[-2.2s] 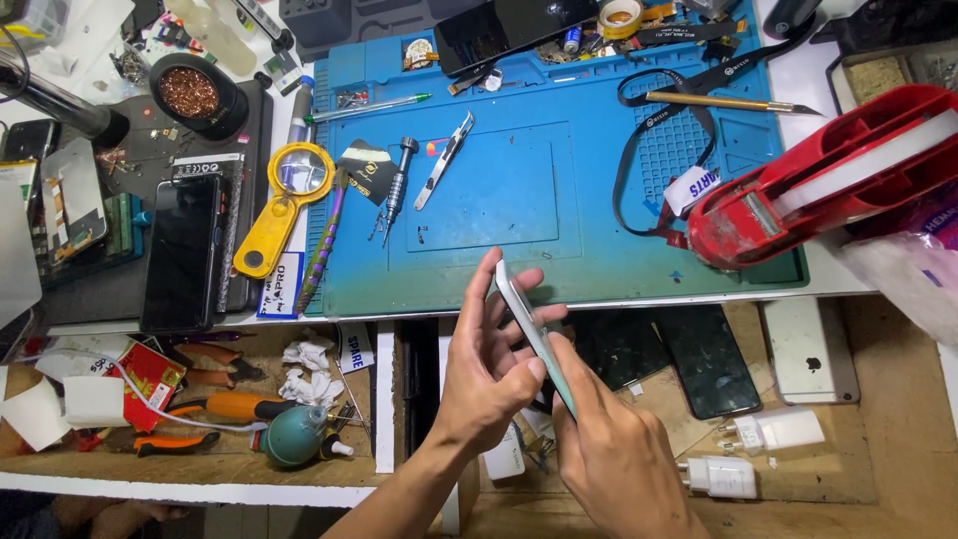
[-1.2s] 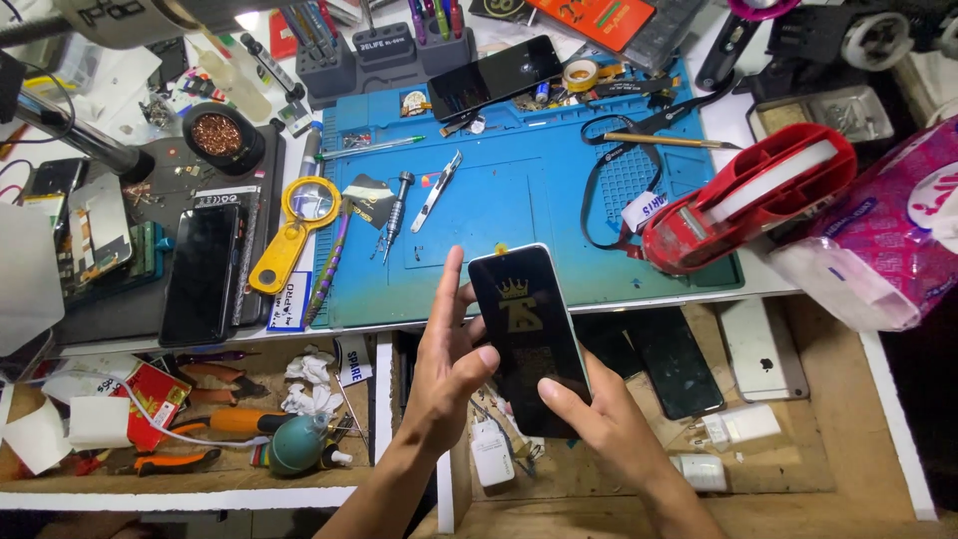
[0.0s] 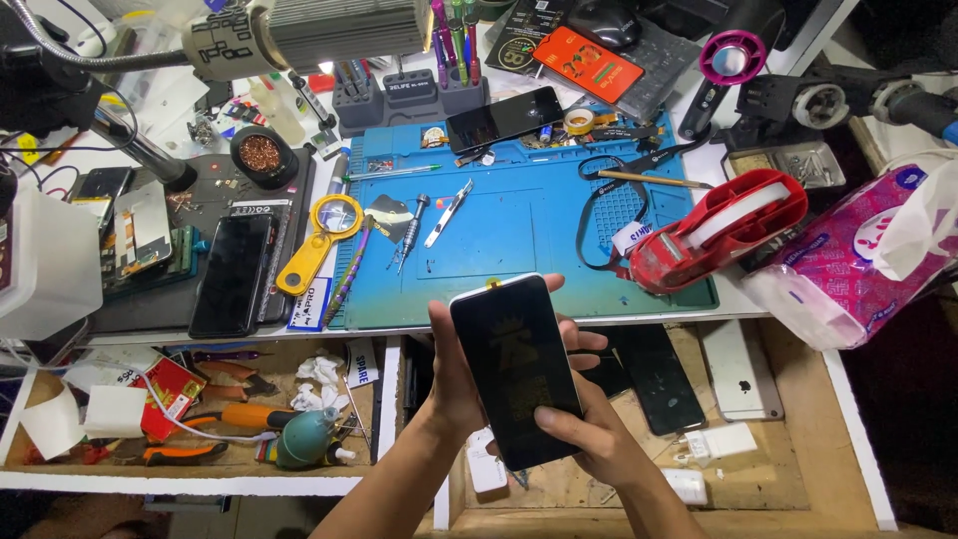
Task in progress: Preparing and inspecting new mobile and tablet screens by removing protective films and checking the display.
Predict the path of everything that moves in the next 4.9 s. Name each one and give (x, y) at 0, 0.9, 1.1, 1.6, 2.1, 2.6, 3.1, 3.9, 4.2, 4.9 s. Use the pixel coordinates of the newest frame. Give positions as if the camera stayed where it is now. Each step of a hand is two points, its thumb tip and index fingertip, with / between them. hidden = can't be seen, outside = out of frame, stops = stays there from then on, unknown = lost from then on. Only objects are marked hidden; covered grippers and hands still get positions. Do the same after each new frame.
mint-green smartphone with gold crown screen film: (518, 371) (543, 363) (576, 352) (580, 357) (557, 351) (582, 349) (606, 340) (623, 333) (661, 336) (623, 368)
left hand: (430, 310)/(564, 283) (453, 314)/(527, 249) (527, 365)/(519, 249) (543, 350)/(528, 255) (532, 327)/(525, 251) (442, 244)/(446, 209) (585, 234)/(596, 210) (301, 211)/(312, 191) (458, 425)/(469, 429) (498, 441)/(507, 418)
right hand: (539, 410)/(512, 376) (563, 398)/(532, 363) (592, 383)/(557, 354) (610, 379)/(576, 360) (579, 355)/(566, 312) (592, 339)/(616, 286) (619, 332)/(618, 294) (639, 331)/(643, 293) (679, 335)/(673, 294) (659, 355)/(634, 318)

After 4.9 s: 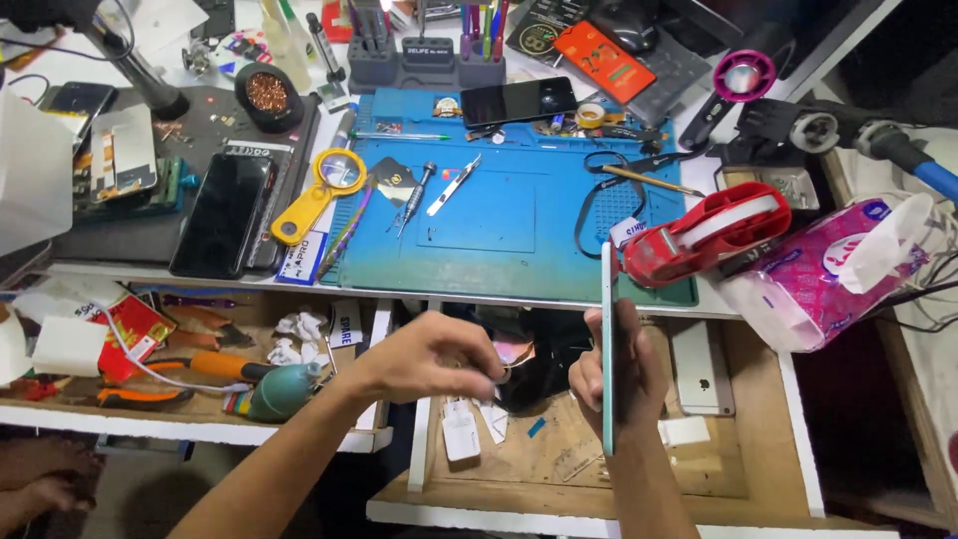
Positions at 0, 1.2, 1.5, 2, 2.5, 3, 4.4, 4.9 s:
mint-green smartphone with gold crown screen film: (612, 347) (587, 344) (583, 341) (548, 346) (535, 352) (510, 329) (572, 332) (567, 322)
left hand: (495, 400)/(503, 381) (538, 335)/(572, 302) (537, 345)/(558, 311) (466, 299)/(486, 296) (525, 332)/(542, 329) (489, 313)/(509, 309) unknown
right hand: (645, 339)/(629, 301) (594, 340)/(594, 307) (584, 341)/(589, 308) (548, 347)/(627, 276) (549, 354)/(606, 283) (541, 351)/(549, 301) (648, 361)/(653, 284) (600, 343)/(581, 314)

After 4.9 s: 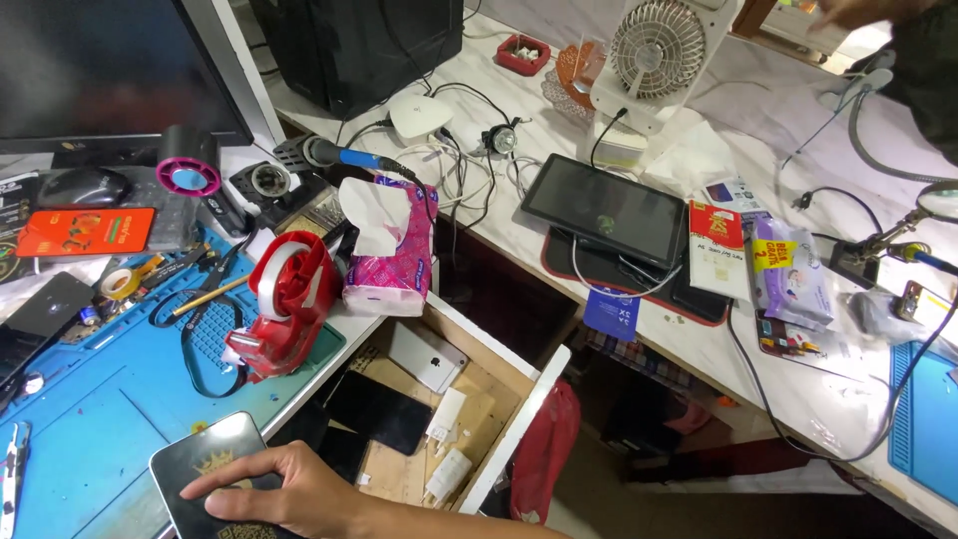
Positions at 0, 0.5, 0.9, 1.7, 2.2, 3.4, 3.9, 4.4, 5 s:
mint-green smartphone with gold crown screen film: (222, 482) (205, 491) (206, 501) (232, 512) (289, 486) (126, 465) stops
black tablet showing Android crash message: (605, 211) (605, 211) (605, 211) (605, 211) (605, 211) (605, 211) (610, 212) (616, 194) (603, 237)
right hand: (215, 496)/(190, 484) (208, 524)/(193, 517) outside/(193, 528) (211, 522)/(201, 525) (277, 441)/(251, 460) (546, 271)/(539, 261) (662, 231)/(681, 251) (681, 201)/(694, 196) (716, 188)/(714, 176)

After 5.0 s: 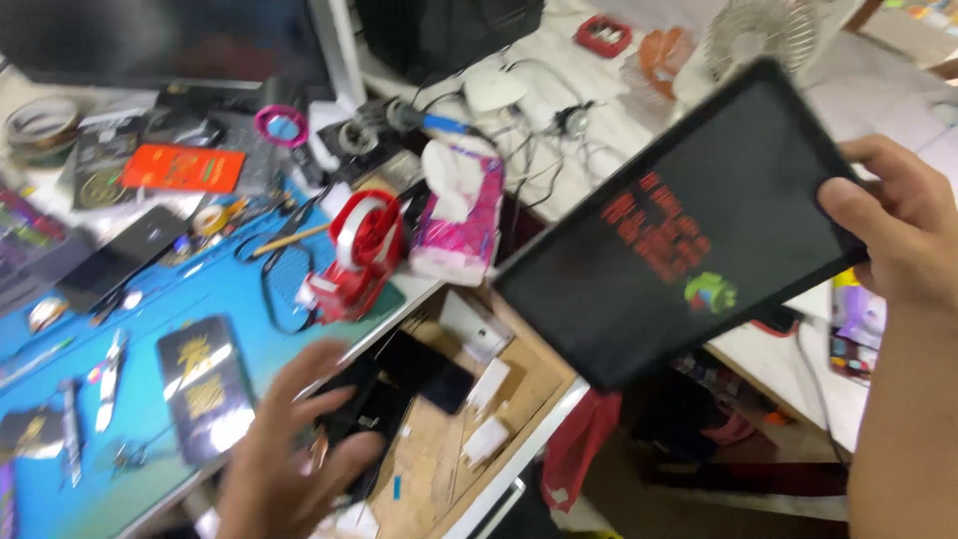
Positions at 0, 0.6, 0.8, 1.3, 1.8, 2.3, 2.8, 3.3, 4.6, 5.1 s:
black tablet showing Android crash message: (681, 228) (378, 378) (333, 366) (348, 378) (365, 365) (378, 373) (375, 366) (373, 369) (282, 458) (278, 438)
left hand: (363, 441)/(334, 338) (310, 458)/(374, 408) (272, 463)/(340, 410) (278, 466)/(349, 413) (289, 511)/(277, 394) (314, 508)/(291, 457) (288, 484)/(262, 437) (288, 484)/(267, 435) (220, 320)/(244, 293) (78, 362)/(46, 280)
right hand: (822, 187)/(821, 175) (384, 224)/(379, 242) (406, 230)/(379, 202) (414, 344)/(435, 219) (499, 301)/(455, 285) (500, 320)/(456, 297) (517, 337)/(466, 290) (511, 340)/(455, 297) (540, 456)/(446, 480) (403, 432)/(381, 411)

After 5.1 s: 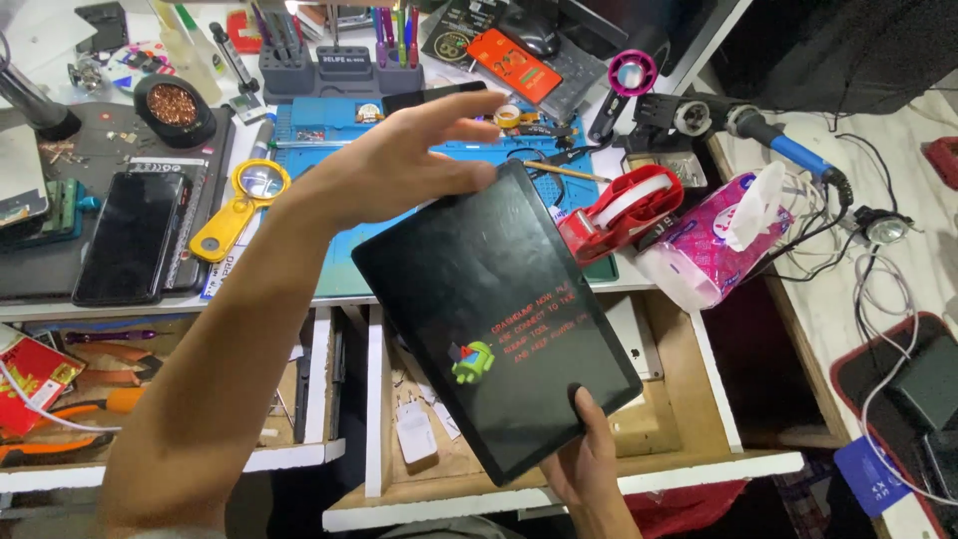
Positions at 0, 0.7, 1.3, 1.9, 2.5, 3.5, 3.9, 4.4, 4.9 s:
black tablet showing Android crash message: (497, 320) (475, 314) (478, 300) (487, 307) (483, 306) (490, 320) (496, 317) (494, 309) (497, 307)
left hand: (478, 175)/(491, 103) (425, 326)/(443, 299) (434, 335)/(391, 278) (385, 341)/(380, 282) (392, 334)/(383, 278) (400, 328)/(390, 278) (401, 327)/(395, 275) (396, 337)/(393, 278) (393, 336)/(395, 275)
right hand: (580, 389)/(553, 357) (594, 357)/(561, 304) (586, 288)/(576, 226) (577, 313)/(574, 245) (578, 318)/(576, 246) (592, 316)/(574, 247) (589, 318)/(578, 244) (600, 311)/(577, 260) (608, 312)/(581, 253)

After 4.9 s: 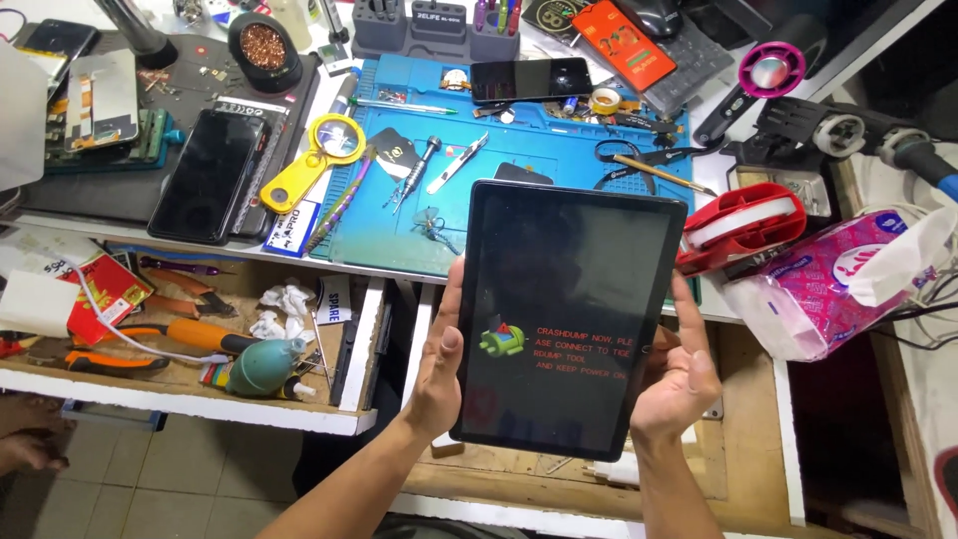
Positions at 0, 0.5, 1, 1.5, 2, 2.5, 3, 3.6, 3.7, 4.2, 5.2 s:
black tablet showing Android crash message: (564, 319) (557, 324) (563, 355) (573, 343) (569, 338) (567, 347) (548, 316) stops
left hand: (449, 332)/(460, 263) (453, 334)/(457, 264) (494, 335)/(487, 260) (497, 350)/(474, 271) (486, 345)/(474, 270) (490, 340)/(476, 263) (481, 350)/(446, 270) (477, 368)/(446, 272) (478, 368)/(446, 273) (474, 371)/(446, 273) (472, 374)/(445, 270)
right hand: (693, 350)/(669, 274) (684, 347)/(658, 282) (708, 356)/(699, 266) (705, 348)/(690, 270) (702, 355)/(691, 262) (700, 357)/(703, 261) (682, 341)/(658, 268) (681, 348)/(663, 269) (681, 350)/(663, 269) (678, 349)/(663, 268) (691, 359)/(673, 272)

